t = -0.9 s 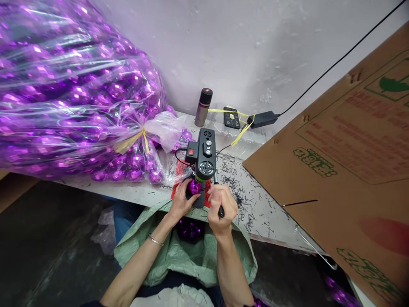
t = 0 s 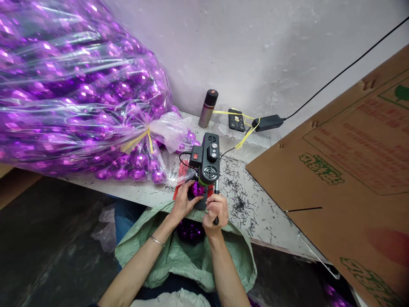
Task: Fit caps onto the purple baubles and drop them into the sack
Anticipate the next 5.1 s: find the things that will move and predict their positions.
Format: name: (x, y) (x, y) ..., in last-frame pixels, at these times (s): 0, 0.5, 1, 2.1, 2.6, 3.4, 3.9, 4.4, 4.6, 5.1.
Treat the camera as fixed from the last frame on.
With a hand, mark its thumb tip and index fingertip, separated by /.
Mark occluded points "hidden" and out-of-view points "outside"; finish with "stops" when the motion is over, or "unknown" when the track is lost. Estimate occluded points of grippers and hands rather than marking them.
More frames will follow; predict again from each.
black press lever handle: (216, 219) (215, 219) (221, 218) (219, 218) (220, 218) (229, 210) (227, 215) stops
purple bauble: hidden hidden hidden (180, 157) (178, 191) (182, 186) (194, 188) (197, 191) stops
left hand: (200, 195)/(194, 182) (199, 194)/(194, 182) (200, 194)/(194, 181) (184, 161)/(180, 153) (173, 196)/(180, 185) (180, 183)/(181, 175) (197, 193)/(192, 181) (199, 197)/(197, 182) (199, 193)/(195, 180) (201, 193)/(198, 180)
right hand: (214, 207)/(205, 210) (213, 208)/(205, 210) (219, 200)/(209, 208) (217, 202)/(208, 212) (217, 201)/(208, 211) (224, 190)/(214, 204) (222, 195)/(211, 204) stops

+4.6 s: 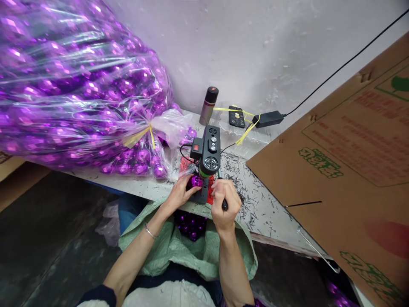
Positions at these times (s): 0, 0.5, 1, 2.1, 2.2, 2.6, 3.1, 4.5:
black press lever handle: (225, 205) (224, 205) (215, 210) (213, 209) (211, 211) (224, 203) (220, 206) (217, 208)
purple bauble: (197, 182) (199, 183) (199, 183) (199, 182) (199, 184) (196, 198) hidden hidden
left hand: (199, 188)/(195, 176) (201, 187)/(198, 175) (202, 187)/(197, 175) (201, 188)/(197, 175) (201, 187)/(198, 175) (199, 207)/(195, 189) (139, 163)/(117, 161) (183, 170)/(187, 160)
right hand: (219, 186)/(211, 196) (219, 187)/(210, 197) (213, 197)/(204, 201) (212, 198)/(205, 203) (211, 199)/(204, 203) (221, 185)/(211, 196) (217, 190)/(208, 200) (215, 194)/(206, 202)

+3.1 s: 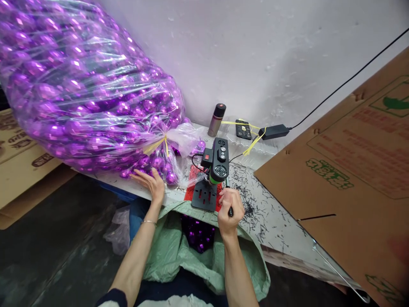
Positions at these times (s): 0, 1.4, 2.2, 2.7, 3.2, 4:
black press lever handle: (231, 211) (228, 213) (237, 205) (236, 209) (225, 216) (225, 217)
purple bauble: hidden hidden (199, 189) (209, 188) stops
left hand: (153, 169)/(135, 167) (192, 178)/(197, 169) (200, 189)/(197, 185) (210, 197)/(204, 182) stops
right hand: (228, 195)/(219, 205) (226, 199)/(217, 207) (232, 188)/(225, 201) (230, 191)/(222, 202) (224, 203)/(215, 206) (223, 205)/(215, 209)

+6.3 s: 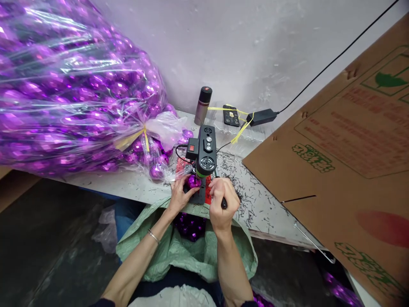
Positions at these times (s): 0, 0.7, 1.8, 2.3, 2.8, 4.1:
black press lever handle: (224, 203) (215, 210) (213, 212) (216, 210) (216, 208) (224, 204)
purple bauble: (194, 182) (195, 183) (195, 183) (195, 186) (189, 227) hidden
left hand: (196, 187)/(191, 176) (199, 190)/(192, 179) (199, 190)/(192, 179) (200, 189)/(192, 178) (180, 183)/(181, 169) (195, 187)/(189, 176)
right hand: (219, 185)/(210, 197) (213, 195)/(204, 203) (211, 199)/(203, 203) (214, 194)/(206, 202) (214, 193)/(205, 204) (218, 185)/(210, 197)

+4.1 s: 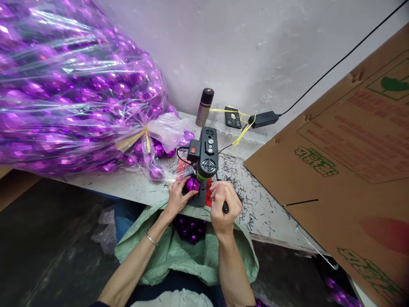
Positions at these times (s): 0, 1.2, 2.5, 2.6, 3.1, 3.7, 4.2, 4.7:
black press lever handle: (226, 207) (215, 215) (211, 214) (212, 213) (222, 212) (219, 212) (223, 208) (222, 209)
purple bauble: (192, 185) (197, 186) (197, 186) (198, 185) (197, 203) hidden hidden hidden
left hand: (196, 189)/(190, 177) (199, 192)/(196, 177) (199, 192)/(197, 178) (199, 191)/(197, 177) (192, 204)/(187, 183) (175, 160)/(173, 151) (189, 188)/(185, 177) (197, 191)/(192, 178)
right hand: (220, 188)/(211, 200) (213, 200)/(204, 204) (211, 202)/(204, 207) (212, 201)/(204, 208) (217, 192)/(208, 204) (216, 195)/(207, 206) (219, 190)/(210, 202) (218, 192)/(209, 202)

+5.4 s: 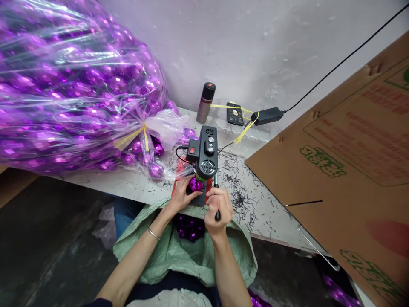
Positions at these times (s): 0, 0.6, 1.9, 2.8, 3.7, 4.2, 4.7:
purple bauble: (196, 184) (195, 185) (180, 237) hidden hidden hidden hidden
purple bauble: hidden hidden hidden (169, 172) (196, 185) stops
left hand: (200, 190)/(196, 176) (200, 190)/(196, 177) (165, 155)/(164, 149) (168, 171)/(166, 161) (199, 189)/(194, 176) stops

